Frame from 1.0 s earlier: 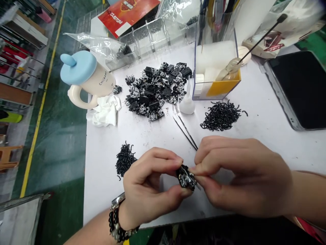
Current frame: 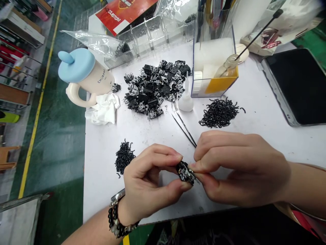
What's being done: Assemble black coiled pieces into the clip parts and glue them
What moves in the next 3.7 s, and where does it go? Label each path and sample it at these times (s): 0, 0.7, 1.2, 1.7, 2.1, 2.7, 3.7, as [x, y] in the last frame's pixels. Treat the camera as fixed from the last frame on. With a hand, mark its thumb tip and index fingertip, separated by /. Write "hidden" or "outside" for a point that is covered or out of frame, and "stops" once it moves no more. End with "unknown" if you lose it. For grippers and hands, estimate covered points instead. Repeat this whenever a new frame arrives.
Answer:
black and silver clip part: [185, 173] [183, 169] [182, 169] [179, 169] [181, 167] [180, 165] [186, 170]
left hand: [193, 186]/[189, 162] [189, 182]/[184, 160] [186, 179]/[182, 163] [185, 179]/[176, 160] [187, 178]/[179, 157] [177, 174]/[177, 147] [173, 174]/[184, 171]
right hand: [199, 169]/[207, 182] [195, 168]/[200, 178] [196, 169]/[193, 179] [184, 162]/[185, 168] [184, 166]/[187, 158] [192, 149]/[188, 144] [191, 176]/[182, 163]

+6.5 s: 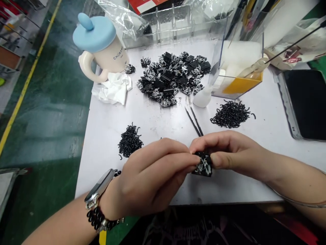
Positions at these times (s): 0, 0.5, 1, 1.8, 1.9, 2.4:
black and silver clip part: [203, 165] [197, 157] [195, 153] [188, 147] stops
left hand: [183, 167]/[201, 162] [186, 154]/[196, 156] [184, 151]/[194, 153] [183, 150]/[185, 151] [183, 151]/[183, 152] [184, 152]/[182, 154]
right hand: [208, 165]/[192, 159] [201, 153]/[189, 154] [199, 148]/[186, 151] [193, 143]/[187, 154] [192, 143]/[185, 152] [194, 143]/[182, 144]

